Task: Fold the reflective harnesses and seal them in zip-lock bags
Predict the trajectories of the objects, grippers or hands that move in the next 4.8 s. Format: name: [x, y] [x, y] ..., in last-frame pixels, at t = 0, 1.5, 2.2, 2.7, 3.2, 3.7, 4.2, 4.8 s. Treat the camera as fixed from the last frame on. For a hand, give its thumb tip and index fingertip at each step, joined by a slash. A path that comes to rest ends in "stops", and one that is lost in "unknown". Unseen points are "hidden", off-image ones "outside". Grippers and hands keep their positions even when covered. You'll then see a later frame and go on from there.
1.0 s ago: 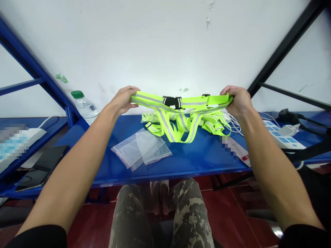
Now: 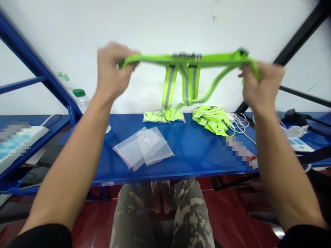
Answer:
neon yellow reflective harness: [184, 69] [189, 51] [169, 134] [171, 132] [172, 132] [171, 132] stops
left hand: [140, 66]/[141, 70] [165, 50]/[173, 42] [172, 150]/[161, 132] [185, 151]/[180, 139] [188, 145]/[185, 138] [173, 146]/[181, 136] [173, 148]/[181, 136] [187, 152]/[182, 135]
right hand: [240, 74]/[232, 80] [229, 52]/[218, 51] [189, 152]/[185, 142] [196, 151]/[202, 149] [194, 147]/[194, 138] [197, 149]/[198, 139] [215, 148]/[216, 137] [210, 139]/[209, 133]

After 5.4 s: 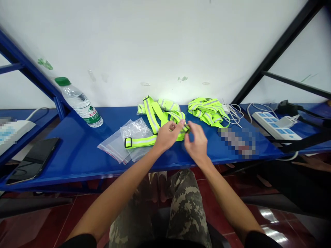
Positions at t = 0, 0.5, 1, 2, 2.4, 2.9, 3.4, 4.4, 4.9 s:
neon yellow reflective harness: [160, 123] [164, 125] [164, 125] [162, 126] [165, 121] [166, 124] stops
left hand: [184, 124]/[179, 131] [159, 135]/[158, 134] [158, 135]/[156, 131] [147, 126]/[145, 117] [174, 133]/[165, 128] [176, 144]/[175, 141] [175, 147]/[176, 144] [176, 149]/[177, 146] [176, 146]/[176, 143]
right hand: [188, 133]/[187, 121] [178, 141]/[170, 138] [167, 146]/[161, 138] [168, 144]/[163, 138] [172, 147]/[165, 142] [177, 122]/[182, 123] [165, 88]/[170, 91] [176, 85]/[178, 88] [171, 107]/[172, 106]

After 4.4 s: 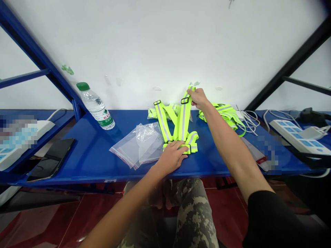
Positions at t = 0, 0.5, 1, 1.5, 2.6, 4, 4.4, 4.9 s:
left hand: [187, 156]/[188, 152] [187, 153]/[187, 149] [183, 152]/[189, 148] [175, 152]/[181, 146] [178, 138]/[175, 140] [179, 139]/[177, 134] [182, 148]/[180, 135] [185, 141]/[178, 134]
right hand: [188, 89]/[190, 93] [184, 112]/[184, 110] [188, 146]/[180, 140] [184, 156]/[182, 142] [181, 140]/[181, 137] [181, 147]/[178, 142] [182, 143]/[180, 142] [187, 133]/[185, 139]

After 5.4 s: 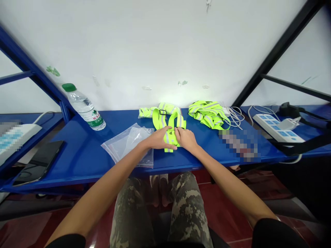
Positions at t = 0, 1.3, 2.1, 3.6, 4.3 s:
left hand: [177, 148]/[173, 128] [166, 141]/[169, 135] [171, 131]/[168, 135] [171, 126]/[168, 130] [167, 120]/[164, 118]
right hand: [175, 130]/[177, 134] [175, 141]/[171, 137] [171, 136]/[169, 133] [172, 135]/[175, 136] [167, 137]/[170, 126]

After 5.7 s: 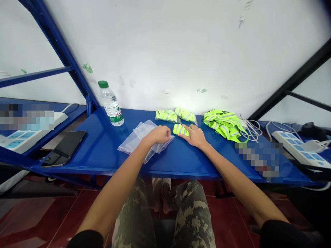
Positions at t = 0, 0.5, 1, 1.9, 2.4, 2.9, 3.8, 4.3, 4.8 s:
neon yellow reflective harness: [181, 130] [187, 126] [186, 128] [192, 133] [191, 132] [187, 128] [175, 126] [175, 123] [174, 122]
clear zip-lock bag: [155, 143] [159, 126] [159, 126] [163, 128] [164, 127] [169, 127] [171, 126] [174, 123] [173, 122]
left hand: [169, 138]/[169, 139] [178, 129]/[174, 129] [176, 125]/[178, 127] [184, 128]/[183, 130] [186, 124]/[185, 126] [192, 128]/[190, 129] stops
right hand: [179, 134]/[183, 125] [185, 129]/[187, 121] [184, 132]/[185, 123] [191, 140]/[191, 128] [187, 134]/[189, 128] [189, 129]/[194, 123] [188, 131]/[191, 127] [189, 130]/[193, 128] [187, 133]/[190, 130]

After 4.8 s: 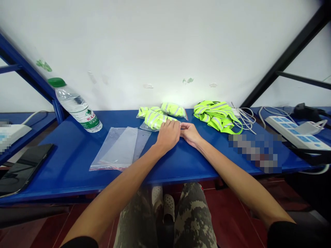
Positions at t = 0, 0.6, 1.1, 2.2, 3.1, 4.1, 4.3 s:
neon yellow reflective harness: [159, 121] [156, 119] [155, 119] [158, 118] [165, 119] [168, 120] [168, 120]
clear zip-lock bag: [158, 121] [157, 121] [157, 121] [161, 120] [167, 120] [169, 122] [170, 121]
left hand: [180, 127]/[178, 128] [174, 133]/[176, 123] [171, 131]/[173, 123] [166, 129]/[171, 127] [171, 134]/[172, 130] [180, 136]/[176, 134] [177, 133]/[174, 134]
right hand: [174, 132]/[177, 128] [174, 130]/[175, 127] [177, 124]/[175, 124] [175, 120]/[179, 121] [183, 125]/[181, 120] [185, 124]/[187, 121] [184, 123]/[187, 120]

